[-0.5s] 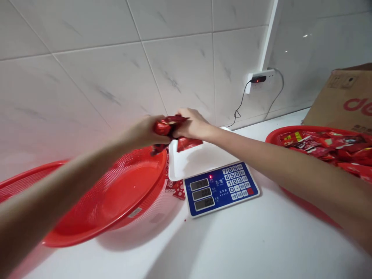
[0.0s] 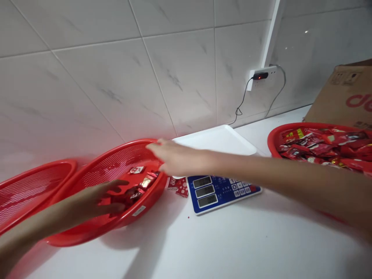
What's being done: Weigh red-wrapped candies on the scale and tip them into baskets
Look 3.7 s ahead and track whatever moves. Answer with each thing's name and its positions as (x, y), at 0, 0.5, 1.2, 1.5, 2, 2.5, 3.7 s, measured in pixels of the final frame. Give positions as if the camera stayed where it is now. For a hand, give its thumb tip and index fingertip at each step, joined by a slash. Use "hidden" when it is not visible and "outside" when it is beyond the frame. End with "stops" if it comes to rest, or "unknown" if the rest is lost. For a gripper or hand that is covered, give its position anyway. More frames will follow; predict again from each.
bunch of red-wrapped candies: hidden hidden (315, 100) (207, 135) (210, 146) stops
left hand: (128, 199)/(137, 191) (234, 167)/(230, 175) (211, 138)/(208, 140) (197, 135)/(194, 134) (194, 140)/(192, 137) (202, 139)/(198, 136) (189, 150)/(183, 138)

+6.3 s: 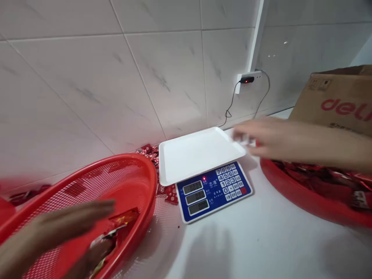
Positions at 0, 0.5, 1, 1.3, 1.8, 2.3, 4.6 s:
bunch of red-wrapped candies: hidden hidden (312, 109) (200, 138) (193, 148) (200, 150) (200, 150)

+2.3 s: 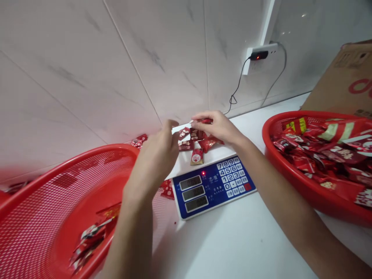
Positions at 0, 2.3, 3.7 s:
few red-wrapped candies: hidden (330, 113) (198, 119)
left hand: (174, 134)/(179, 128) (148, 129)/(154, 119) (150, 127)/(158, 119)
right hand: (187, 126)/(189, 122) (299, 96)/(303, 103) (191, 110)/(192, 113)

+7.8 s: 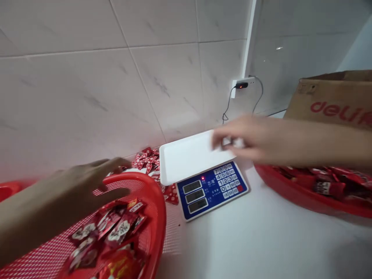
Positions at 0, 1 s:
left hand: (136, 181)/(141, 168) (190, 136)/(189, 131)
right hand: (227, 152)/(218, 155) (276, 137)/(261, 124)

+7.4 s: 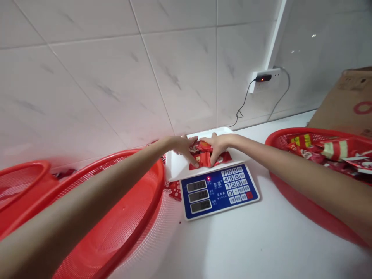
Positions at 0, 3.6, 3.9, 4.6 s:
bunch of red-wrapped candies: hidden hidden (361, 123) (198, 141)
left hand: (193, 169)/(199, 142) (198, 170)/(198, 169) (178, 169)/(179, 169) (178, 154)/(178, 157)

